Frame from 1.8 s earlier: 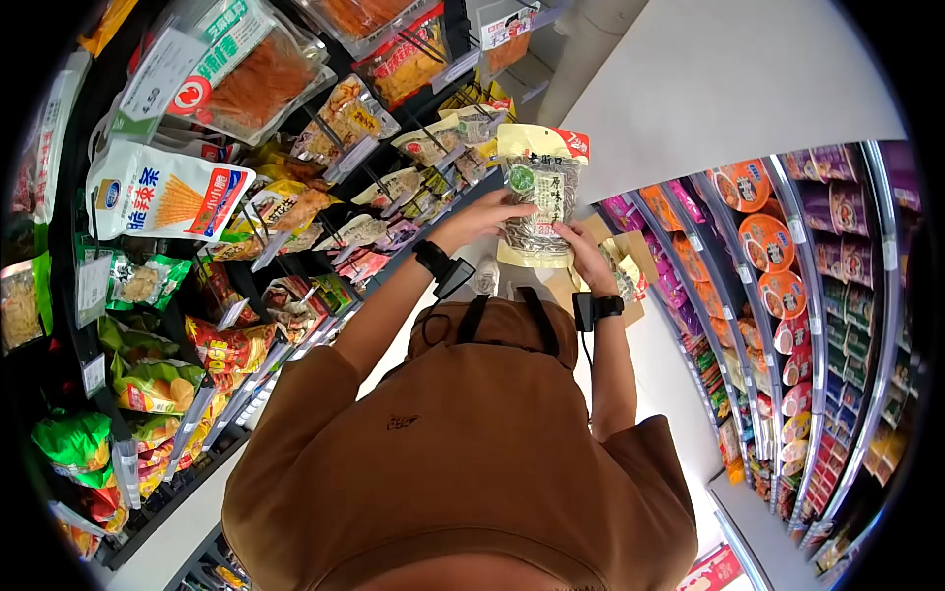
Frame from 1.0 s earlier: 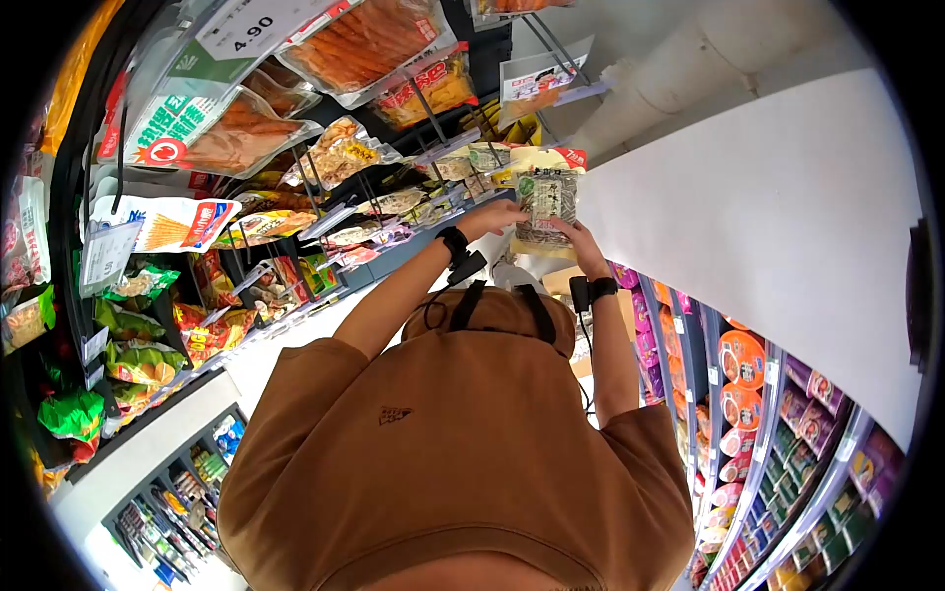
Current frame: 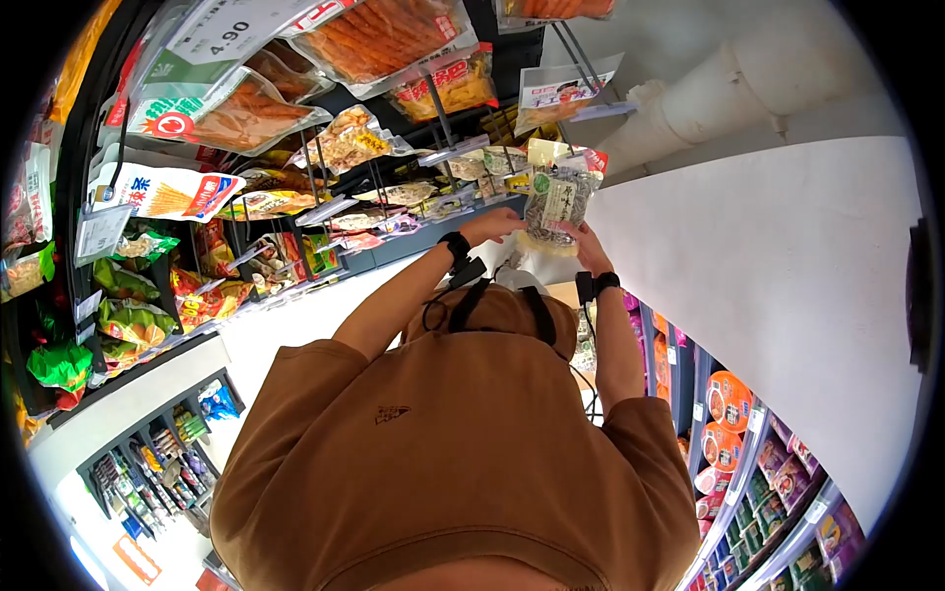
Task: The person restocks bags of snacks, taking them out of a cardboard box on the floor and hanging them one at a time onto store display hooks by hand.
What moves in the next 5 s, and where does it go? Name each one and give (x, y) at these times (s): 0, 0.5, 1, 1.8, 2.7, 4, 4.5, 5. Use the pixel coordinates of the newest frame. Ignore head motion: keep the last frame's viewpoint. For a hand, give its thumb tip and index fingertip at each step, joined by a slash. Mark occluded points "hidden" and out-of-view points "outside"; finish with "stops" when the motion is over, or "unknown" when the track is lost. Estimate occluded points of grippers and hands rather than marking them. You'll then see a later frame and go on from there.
cream bag of sunflower seeds: (560, 199) (558, 191) (540, 162) (503, 150) stops
left hand: (528, 219)/(519, 219) (530, 218)/(524, 221) (525, 220)/(521, 224) (526, 231)/(521, 233) (496, 292)/(492, 291) (545, 402)/(540, 396) (552, 362)/(546, 359) (547, 343)/(544, 338)
right hand: (564, 218)/(558, 211) (561, 211)/(556, 205) (548, 179)/(553, 178) (547, 213)/(543, 213) (516, 322)/(509, 323) (551, 435)/(548, 433) (560, 396)/(556, 395) (558, 370)/(560, 367)

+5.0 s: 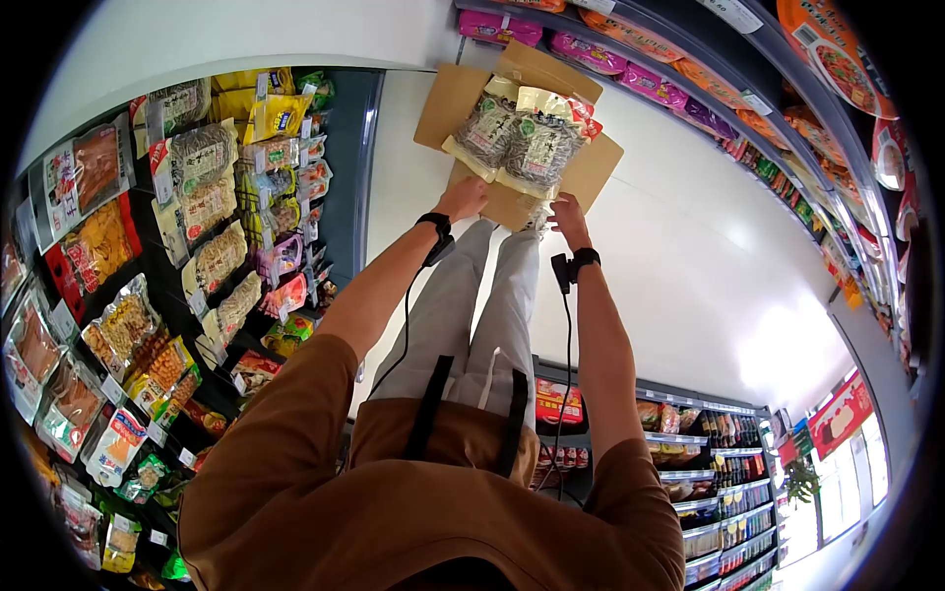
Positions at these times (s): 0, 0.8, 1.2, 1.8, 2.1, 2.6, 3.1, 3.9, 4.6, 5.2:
cream bag of sunflower seeds: (542, 145) (542, 145) (544, 151) (551, 158) (556, 167) (565, 199) (548, 275) (339, 527) (336, 537) (336, 538)
left hand: (486, 192)/(478, 191) (512, 203)/(511, 183) (508, 200)/(508, 182) (511, 206)/(512, 195) (514, 203)/(512, 195) (516, 216)/(510, 217) (504, 330)/(518, 297) (342, 577)/(338, 555) (352, 582)/(339, 559) (349, 582)/(341, 561)
right hand: (550, 200)/(558, 190) (550, 183)/(565, 174) (551, 185)/(552, 185) (556, 194)/(561, 196) (565, 200)/(566, 204) (576, 241)/(576, 244) (570, 344)/(570, 342) (395, 572)/(397, 570) (379, 572)/(380, 573) (371, 579)/(377, 572)

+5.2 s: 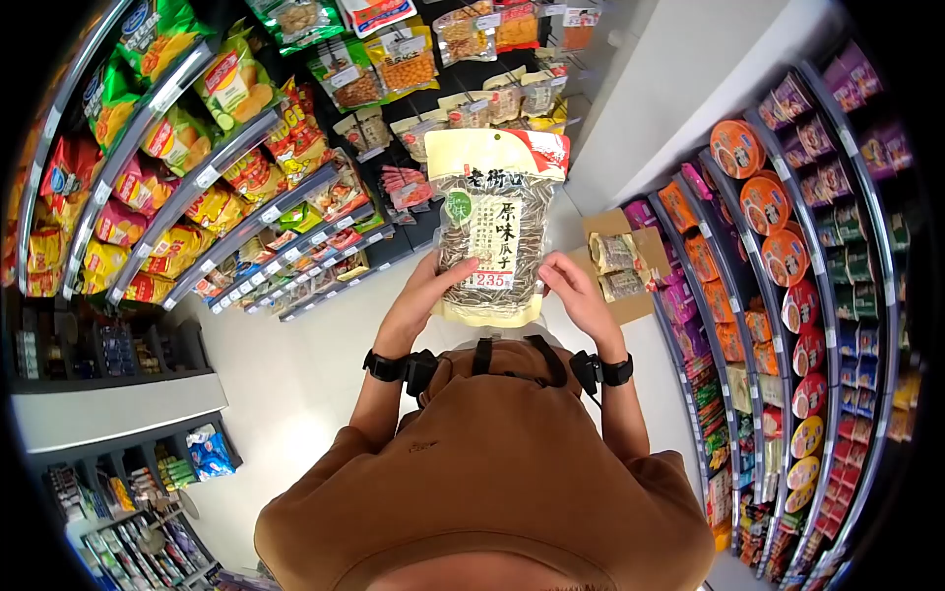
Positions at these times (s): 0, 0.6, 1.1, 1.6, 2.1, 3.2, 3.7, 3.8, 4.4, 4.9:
cream bag of sunflower seeds: (495, 226) (494, 230) (513, 234) (632, 263) (718, 333) (731, 350) (731, 355) (731, 354) (720, 326) (645, 201)
left hand: (474, 257)/(477, 239) (469, 255)/(474, 243) (502, 267)/(494, 245) (606, 306)/(606, 274) (706, 339)/(706, 315) (720, 379)/(713, 352) (713, 386)/(709, 354) (714, 384)/(708, 353) (701, 355)/(698, 320) (656, 232)/(632, 199)
right hand: (544, 267)/(541, 275) (546, 269)/(545, 265) (542, 290)/(550, 257) (624, 303)/(638, 262) (731, 381)/(711, 348) (739, 400)/(720, 356) (743, 403)/(729, 363) (742, 402)/(728, 362) (728, 361)/(703, 342) (663, 252)/(668, 211)

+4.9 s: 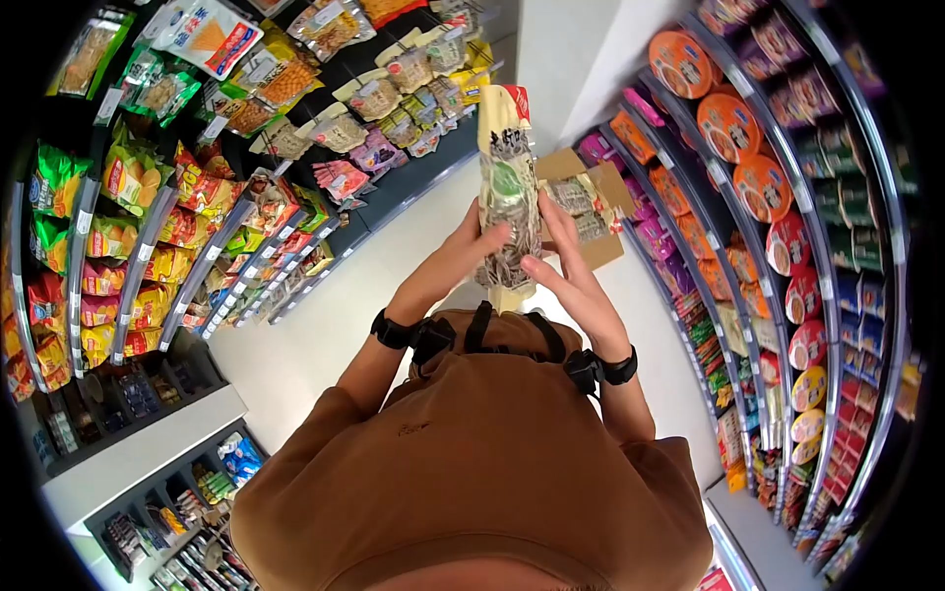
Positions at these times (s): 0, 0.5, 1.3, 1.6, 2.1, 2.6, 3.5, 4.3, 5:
cream bag of sunflower seeds: (508, 195) (431, 151) (471, 46) (493, 58) (489, 55) (487, 58) (475, 54) (474, 52) (459, 44)
left hand: (518, 235)/(507, 186) (373, 155)/(417, 145) (456, 35)/(452, 52) (465, 44)/(461, 57) (470, 57)/(464, 70) (463, 59)/(458, 72) (466, 58)/(458, 69) (461, 66)/(457, 77) (448, 104)/(449, 114)
right hand: (525, 262)/(547, 195) (477, 151)/(473, 142) (482, 30)/(480, 39) (497, 37)/(496, 53) (495, 40)/(495, 51) (498, 49)/(494, 53) (484, 43)/(482, 51) (484, 40)/(485, 47) (506, 106)/(502, 118)

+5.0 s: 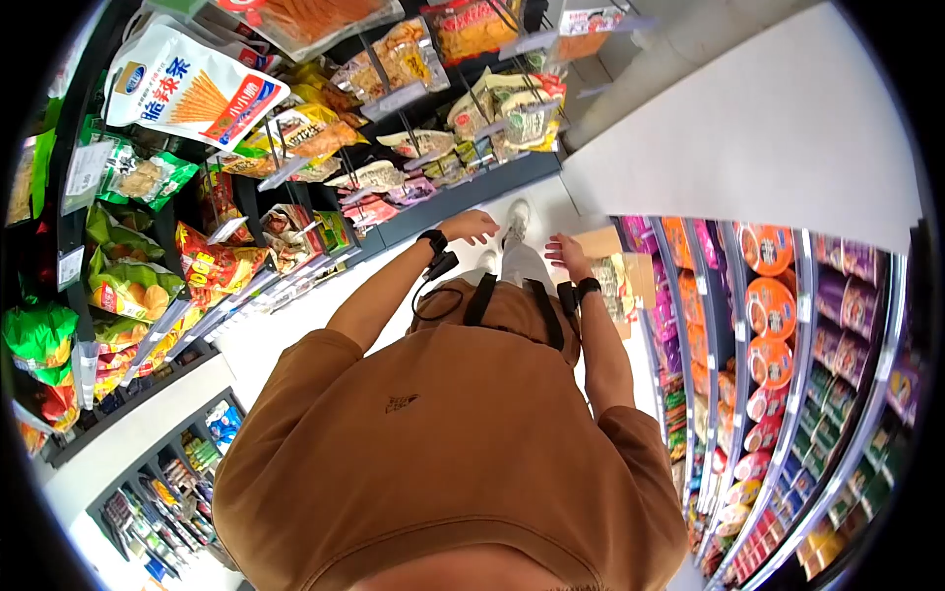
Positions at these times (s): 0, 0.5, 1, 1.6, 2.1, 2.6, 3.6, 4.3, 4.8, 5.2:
cream bag of sunflower seeds: hidden (593, 270) (593, 270) (593, 270) (593, 270) (593, 270) (608, 271) (651, 326) (709, 389) (719, 422)
left hand: (497, 224)/(495, 227) (510, 269)/(503, 268) (531, 286)/(521, 284) (593, 293)/(585, 291) (595, 306)/(587, 303) (577, 267)/(570, 264) (579, 266)/(572, 264) (656, 325)/(645, 324) (703, 411)/(706, 390) (703, 465)/(718, 432)
right hand: (559, 229)/(550, 235) (558, 300)/(551, 298) (584, 336)/(577, 334) (608, 378)/(601, 376) (591, 336)/(583, 335) (589, 289)/(582, 289) (599, 287)/(595, 289) (631, 364)/(630, 367) (678, 439)/(681, 438) (682, 476)/(693, 472)

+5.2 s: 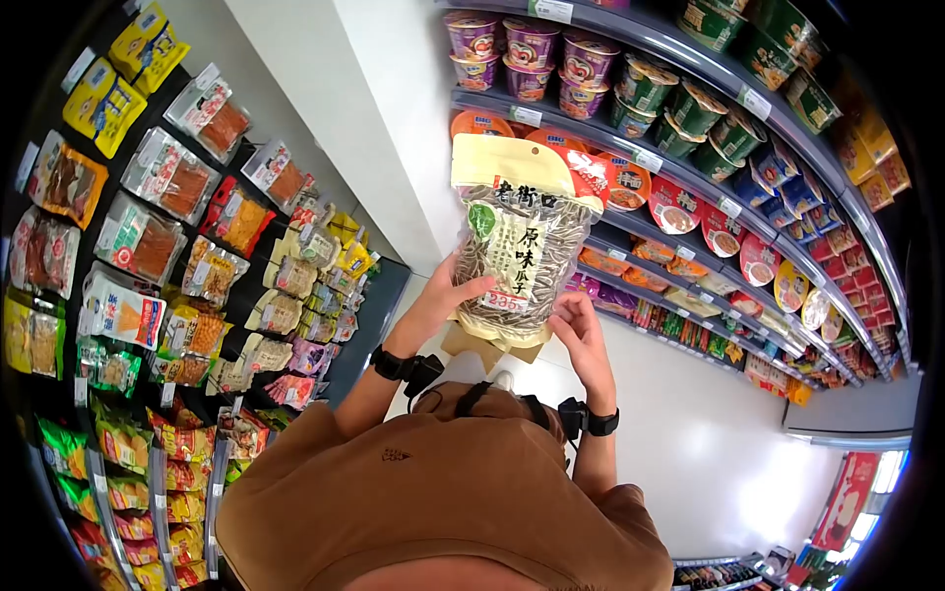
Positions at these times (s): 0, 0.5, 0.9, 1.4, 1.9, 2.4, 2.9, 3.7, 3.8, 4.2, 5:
cream bag of sunflower seeds: (518, 241) (516, 260) (523, 265) (529, 265) (556, 279) (614, 309) (613, 307) (587, 308) (587, 307) (585, 311) (416, 290)
left hand: (492, 273)/(493, 242) (491, 298)/(493, 276) (503, 313)/(497, 273) (524, 321)/(518, 278) (515, 352)/(522, 296) (530, 370)/(543, 350) (524, 351)/(534, 344) (501, 362)/(511, 354) (504, 361)/(514, 350) (509, 352)/(520, 323) (420, 323)/(401, 285)
right hand: (551, 319)/(556, 302) (560, 350)/(573, 317) (549, 362)/(568, 322) (508, 362)/(582, 302) (523, 366)/(591, 303) (627, 367)/(596, 325) (596, 358)/(580, 324) (591, 360)/(565, 330) (599, 359)/(567, 329) (609, 361)/(574, 329) (427, 335)/(443, 278)

